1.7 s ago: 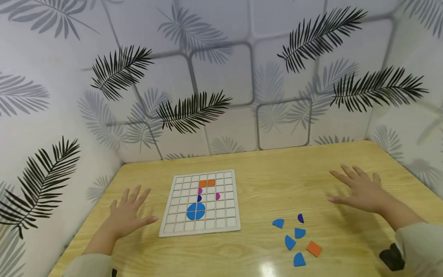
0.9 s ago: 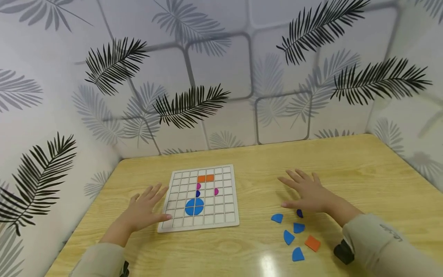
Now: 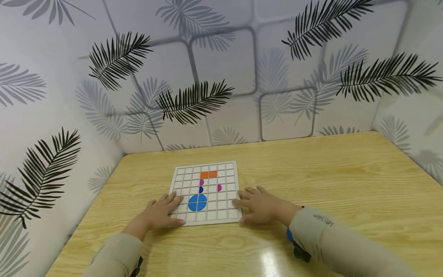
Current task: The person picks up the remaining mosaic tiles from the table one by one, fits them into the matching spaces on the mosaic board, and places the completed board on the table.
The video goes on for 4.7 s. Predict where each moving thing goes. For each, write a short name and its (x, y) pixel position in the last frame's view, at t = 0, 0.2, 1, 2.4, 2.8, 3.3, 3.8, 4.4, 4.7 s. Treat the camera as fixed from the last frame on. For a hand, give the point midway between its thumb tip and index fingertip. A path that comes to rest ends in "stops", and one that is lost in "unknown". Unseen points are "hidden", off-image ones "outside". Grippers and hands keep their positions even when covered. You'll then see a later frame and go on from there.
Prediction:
white grid mosaic board: (204, 193) (204, 193) hidden (224, 196) stops

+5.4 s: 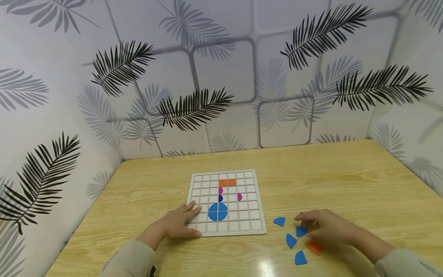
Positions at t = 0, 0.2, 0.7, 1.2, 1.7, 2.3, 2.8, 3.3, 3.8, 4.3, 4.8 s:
blue quarter-circle tile: (301, 232) (301, 232) (299, 231) (300, 230) (300, 232) (290, 226) (278, 221) (268, 219) (256, 215) (250, 213) (245, 212)
right hand: (292, 221) (291, 222) (291, 224) (292, 224) (294, 225) (286, 219) (275, 215) (266, 212) (255, 207) (249, 204) (243, 204)

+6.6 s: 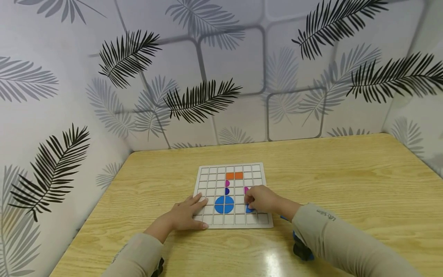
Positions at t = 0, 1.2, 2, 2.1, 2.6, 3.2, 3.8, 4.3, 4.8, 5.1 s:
blue quarter-circle tile: (284, 218) (284, 218) (284, 218) (284, 218) (284, 218) (284, 218) (285, 216) (285, 216) (284, 213) (281, 207)
right hand: (246, 200) (249, 201) (264, 197) (267, 197) (280, 198) (285, 206) (281, 210) (281, 210) (280, 205) (276, 200)

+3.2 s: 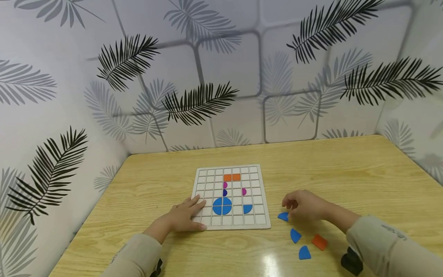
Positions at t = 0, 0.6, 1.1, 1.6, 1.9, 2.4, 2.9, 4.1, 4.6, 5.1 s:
blue quarter-circle tile: (284, 216) (282, 216) (282, 216) (281, 213) (278, 207) (270, 203) (262, 198) (241, 204) (239, 207) (238, 208)
right hand: (281, 206) (278, 210) (278, 210) (277, 206) (273, 200) (266, 197) (260, 192) (240, 198) (237, 200) (236, 201)

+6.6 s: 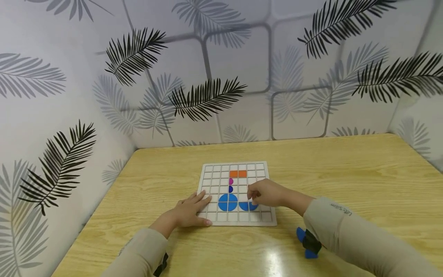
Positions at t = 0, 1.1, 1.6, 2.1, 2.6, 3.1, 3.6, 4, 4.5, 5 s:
blue quarter-circle tile: (300, 234) (300, 234) (300, 234) (301, 233) (302, 232) (300, 229) (285, 219) (271, 210) (259, 201) (251, 196)
right hand: (250, 197) (285, 211) (294, 221) (296, 225) (297, 225) (294, 219) (282, 209) (269, 201) (258, 193) (251, 189)

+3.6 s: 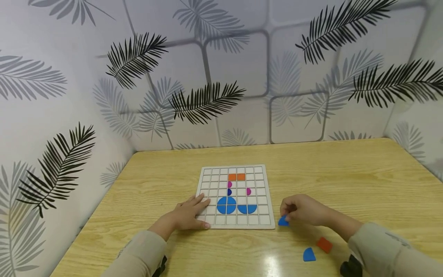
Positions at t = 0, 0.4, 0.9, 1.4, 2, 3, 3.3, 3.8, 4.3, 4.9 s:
blue quarter-circle tile: (284, 221) (270, 212) (257, 203) (249, 198) (244, 198) stops
right hand: (280, 211) (268, 203) (256, 196) (250, 191) (244, 191) (242, 194) (242, 194) (240, 194) (242, 195) (251, 200)

